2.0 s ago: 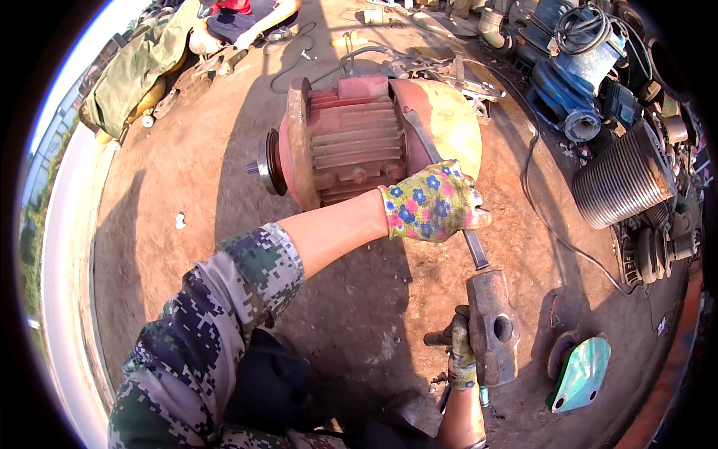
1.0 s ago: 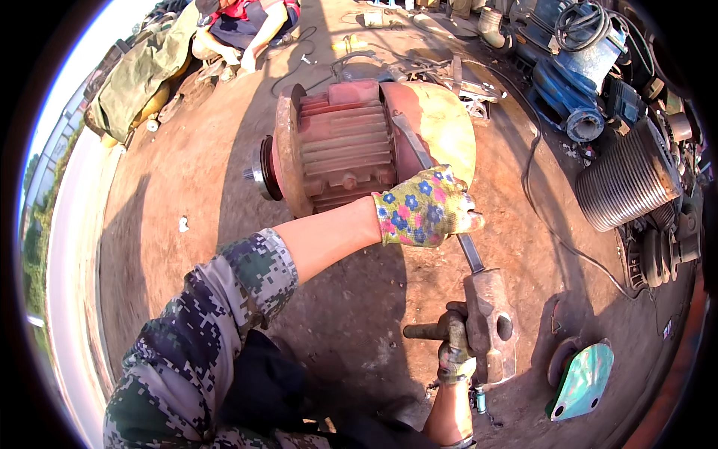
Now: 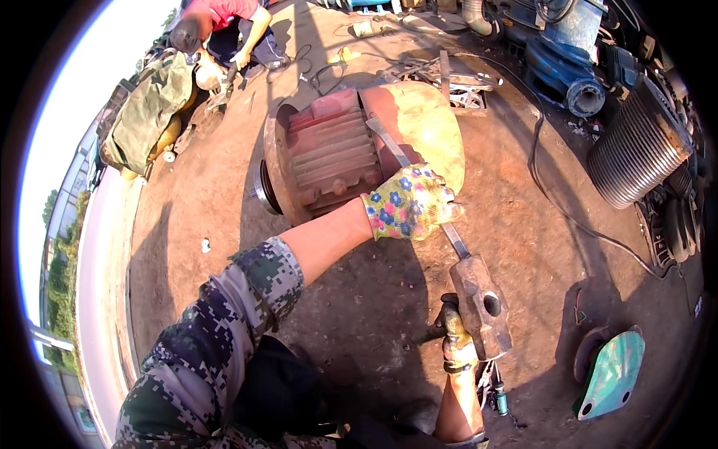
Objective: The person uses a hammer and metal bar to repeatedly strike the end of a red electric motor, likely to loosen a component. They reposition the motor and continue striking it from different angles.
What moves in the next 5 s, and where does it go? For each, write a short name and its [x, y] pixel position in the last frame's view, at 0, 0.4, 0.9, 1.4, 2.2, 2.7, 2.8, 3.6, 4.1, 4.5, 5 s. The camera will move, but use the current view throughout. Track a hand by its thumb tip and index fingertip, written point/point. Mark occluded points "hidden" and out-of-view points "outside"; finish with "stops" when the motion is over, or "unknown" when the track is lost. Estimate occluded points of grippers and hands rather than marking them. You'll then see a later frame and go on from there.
short-handled sledgehammer: [476, 310] [467, 304] [498, 329] [475, 300] [480, 323] [504, 344] [506, 352] outside [659, 280] [604, 147] [590, 118]
long steel chisel bar: [420, 189] [413, 185] [423, 187] [420, 183] [374, 138] [313, 122] [326, 136] [438, 178] [486, 144] [471, 134] [465, 134]
left hand: [431, 222]/[454, 215] [426, 217]/[448, 213] [431, 217]/[455, 207] [433, 208]/[456, 200] [398, 140]/[403, 124] [302, 93]/[331, 96] [324, 107]/[346, 112] [460, 172]/[456, 166] [518, 140]/[515, 138] [497, 119]/[494, 124] [485, 117]/[484, 122]
right hand: [450, 311]/[447, 301] [442, 308]/[438, 305] [462, 309]/[458, 306] [460, 309]/[456, 307] [461, 324]/[459, 317] [488, 344]/[497, 333] [494, 355]/[505, 345] outside [642, 288]/[638, 294] [594, 151]/[598, 164] [581, 125]/[587, 132]

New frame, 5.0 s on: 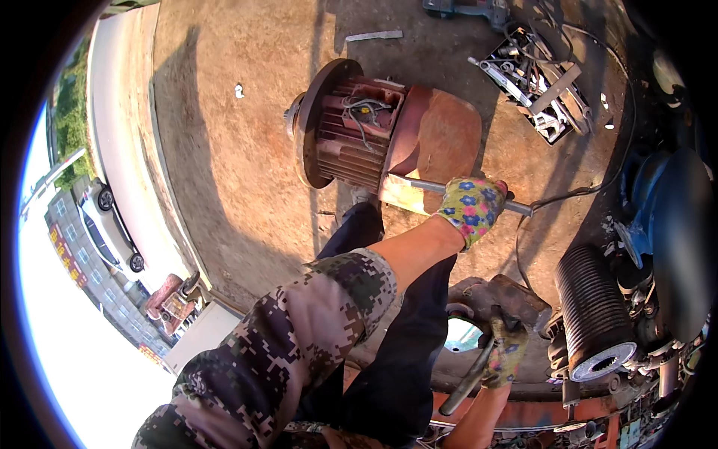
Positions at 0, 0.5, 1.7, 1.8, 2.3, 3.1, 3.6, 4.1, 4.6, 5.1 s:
short-handled sledgehammer: [508, 321] [529, 301] [576, 197] [597, 195] [569, 239] [521, 211] [507, 161] [469, 124] outside [330, 20]
long steel chisel bar: [462, 193] [462, 185] [462, 172] [460, 177] [447, 150] [357, 113] [354, 115] [369, 113] [390, 109] [393, 119]
left hand: [492, 200]/[492, 196] [490, 190]/[489, 187] [491, 172]/[489, 168] [489, 174]/[487, 170] [472, 143]/[468, 139] [351, 71]/[366, 85] [345, 77]/[358, 86] [368, 78]/[384, 87] [395, 93]/[400, 93] [408, 96]/[411, 98]
right hand: [495, 316]/[494, 319] [514, 296]/[516, 293] [574, 201]/[568, 197] [583, 191]/[573, 187] [554, 241]/[551, 241] [503, 220]/[504, 222] [487, 172]/[493, 175] [445, 140]/[457, 142] [304, 23]/[326, 19] [298, 35]/[316, 32]

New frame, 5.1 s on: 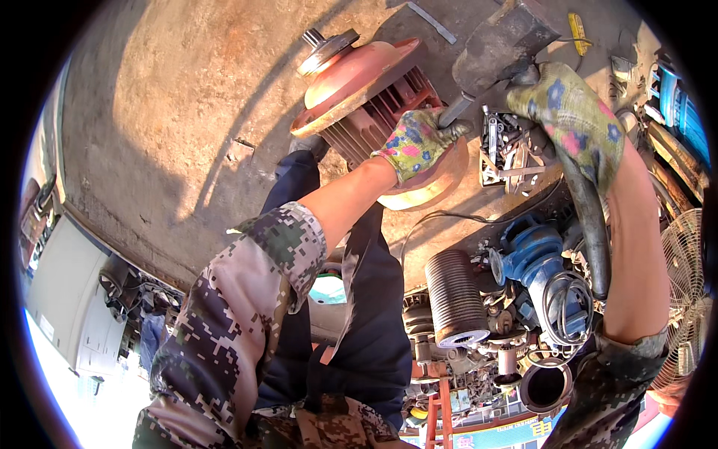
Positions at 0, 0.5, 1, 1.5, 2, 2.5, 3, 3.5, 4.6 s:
short-handled sledgehammer: [527, 79] [517, 115] [409, 277] [387, 235] [379, 210] [384, 220] stops
long steel chisel bar: [426, 135] [415, 135] [368, 141] [359, 207] [386, 222] [366, 232] [344, 233] [326, 244] [363, 224]
left hand: [461, 136]/[454, 131] [448, 123]/[447, 121] [381, 117]/[373, 125] [358, 191]/[350, 192] [376, 219]/[373, 215] [370, 221]/[367, 215] [373, 189]/[400, 165] [348, 188]/[361, 158] [433, 179]/[452, 165]
right hand: [524, 81]/[524, 88] [500, 142]/[503, 146] [398, 268]/[399, 272] [376, 233]/[382, 231] [354, 222]/[367, 219] [339, 240]/[348, 226] [330, 232]/[331, 228] [318, 243]/[313, 239] [490, 163]/[506, 164]

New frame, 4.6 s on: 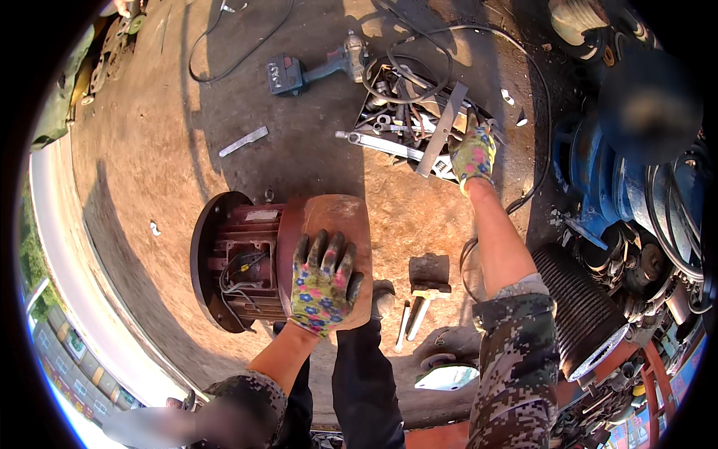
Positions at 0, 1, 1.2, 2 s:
dark metal pliers: hidden hidden [463, 130] [408, 234]
right hand: [454, 144]/[472, 120] [453, 132]/[455, 122] [452, 134]/[452, 124] [418, 255]/[420, 250]

